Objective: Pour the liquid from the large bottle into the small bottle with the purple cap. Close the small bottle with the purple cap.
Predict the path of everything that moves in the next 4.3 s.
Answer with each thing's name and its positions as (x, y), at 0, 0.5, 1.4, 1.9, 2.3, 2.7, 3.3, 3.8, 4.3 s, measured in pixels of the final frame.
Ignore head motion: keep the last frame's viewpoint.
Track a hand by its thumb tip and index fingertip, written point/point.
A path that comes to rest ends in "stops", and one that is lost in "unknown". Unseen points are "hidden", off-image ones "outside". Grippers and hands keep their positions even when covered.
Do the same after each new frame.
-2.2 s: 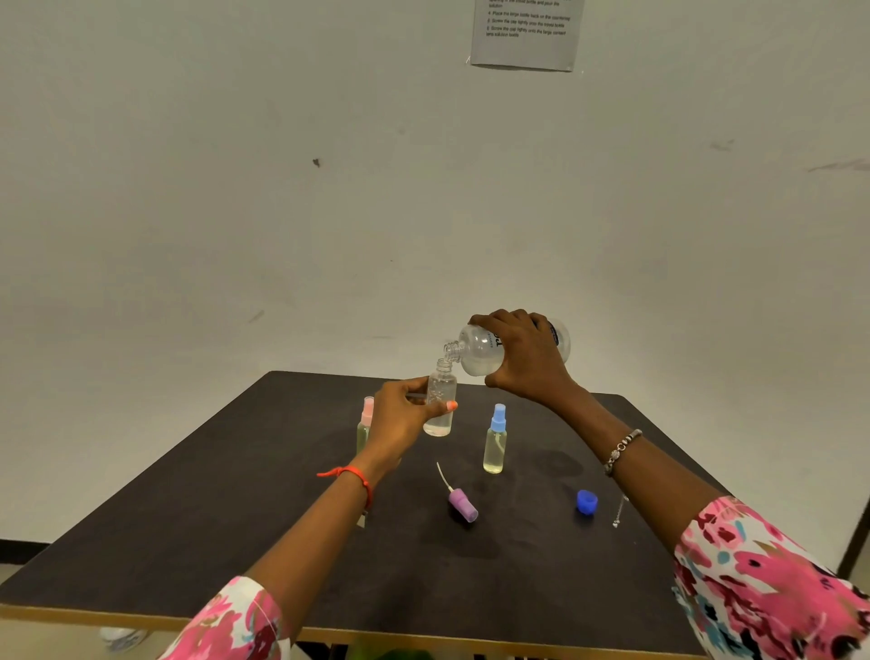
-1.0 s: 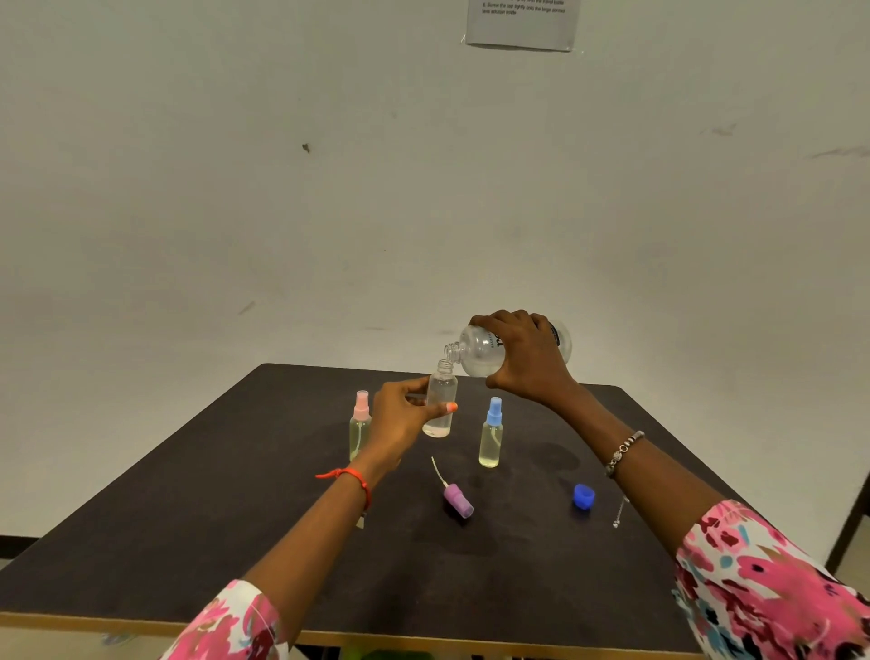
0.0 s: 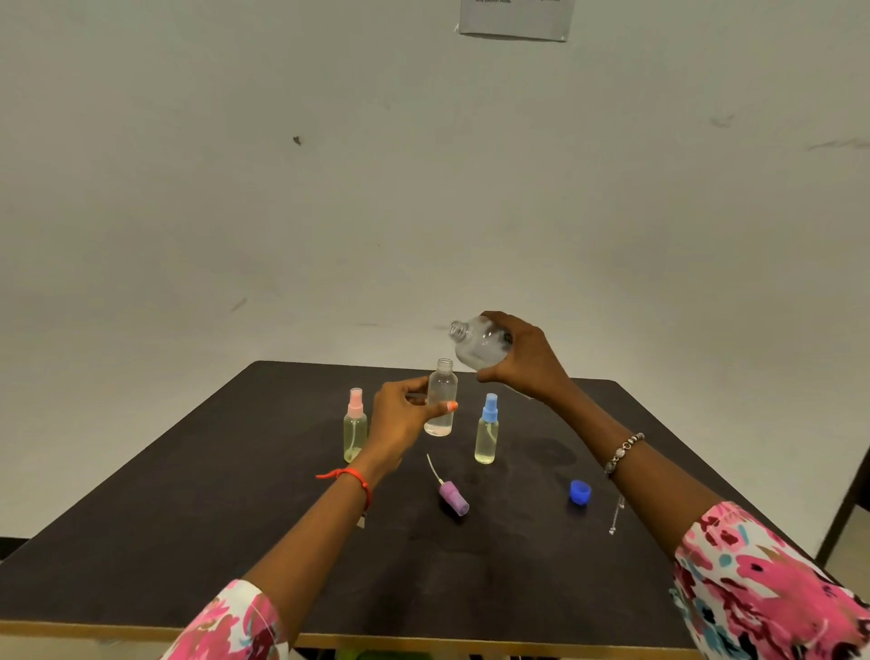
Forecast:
large clear bottle: (506, 355) (551, 391) (551, 415) stops
small clear bottle: (440, 399) (443, 407) (421, 409) (415, 406) (430, 401) (434, 402) (427, 396) stops
purple spray cap: (453, 498) (453, 498) (453, 498) (458, 405) (474, 279) (444, 318) (431, 349) stops
left hand: (455, 406)/(438, 378) (454, 417)/(438, 391) (431, 420)/(415, 395) (428, 414)/(411, 388) (441, 406)/(422, 380) (444, 403)/(425, 377) (440, 395)/(422, 372) stops
right hand: (475, 374)/(481, 320) (528, 383)/(554, 361) (476, 469)/(446, 466) (457, 412)/(453, 407) (468, 285)/(463, 282) (436, 328)/(438, 320) (419, 346)/(431, 347) (423, 344)/(429, 343) (429, 356)/(424, 325)

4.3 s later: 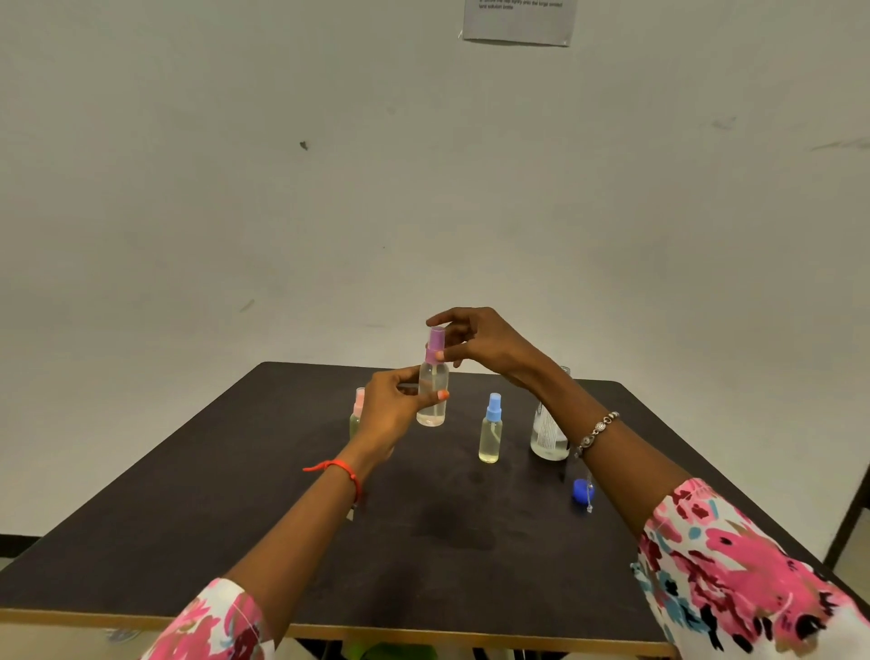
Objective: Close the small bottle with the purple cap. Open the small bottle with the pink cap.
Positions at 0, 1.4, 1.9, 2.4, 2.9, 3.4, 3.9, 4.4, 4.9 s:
small clear bottle: (432, 391) (428, 399) (431, 409) stops
purple spray cap: (435, 344) (432, 354) (435, 374) (432, 380) stops
small yellowish bottle: (355, 426) (355, 426) (355, 426) (355, 426) (355, 426) (352, 415) (391, 402) (414, 400) (418, 412)
pink spray cap: (360, 400) (360, 400) (360, 400) (360, 400) (360, 400) (358, 379) (395, 353) (430, 352) (436, 370)
left hand: (444, 392)/(429, 368) (439, 398)/(429, 381) (433, 450)/(403, 416) (423, 488)/(412, 463) (404, 468)/(392, 457) (375, 419)/(345, 402) (411, 391)/(399, 391) (435, 391)/(426, 376) (437, 405)/(431, 392)
right hand: (434, 354)/(429, 324) (415, 365)/(426, 346) (425, 397)/(432, 388) (424, 399)/(432, 391) (386, 378)/(403, 361) (343, 394)/(359, 401) (386, 370)/(396, 369) (413, 355)/(432, 361) (421, 372)/(433, 374)

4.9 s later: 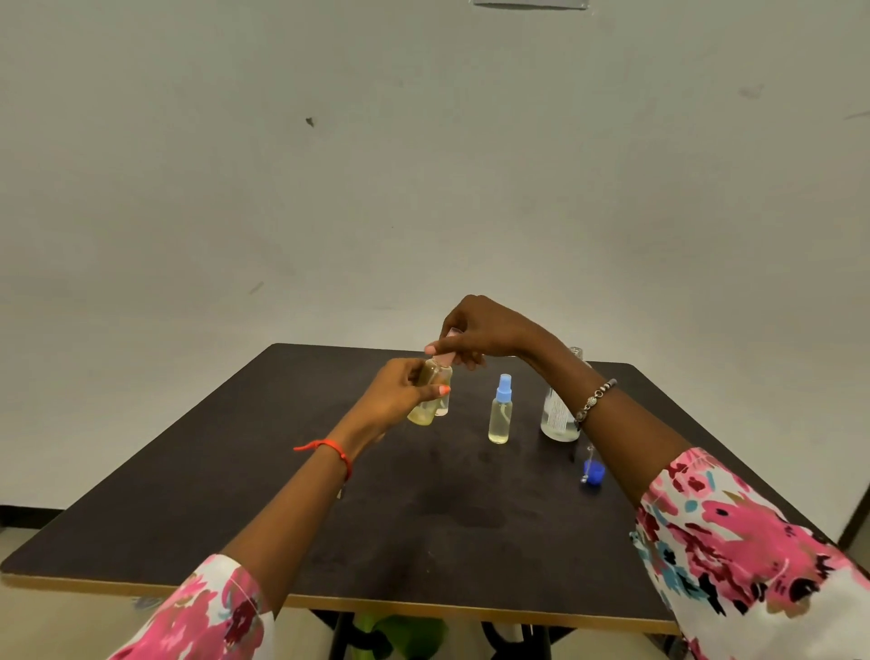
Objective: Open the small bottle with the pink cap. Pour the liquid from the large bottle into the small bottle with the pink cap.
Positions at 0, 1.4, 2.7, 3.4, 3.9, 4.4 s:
large clear bottle: (561, 403) (561, 403) (576, 361) (520, 294) (507, 291) (510, 289)
small yellowish bottle: (428, 392) (411, 407) (430, 393) (444, 353) (434, 345) (433, 345)
pink spray cap: (446, 350) (479, 465) stops
left hand: (447, 386)/(441, 373) (429, 400)/(418, 392) (444, 391)/(428, 373) (460, 351)/(439, 330) (451, 340)/(430, 321) (450, 340)/(428, 321)
right hand: (431, 352)/(443, 355) (471, 476)/(473, 452) (547, 359)/(586, 334) (494, 320)/(503, 264) (484, 326)/(483, 263) (487, 325)/(482, 263)

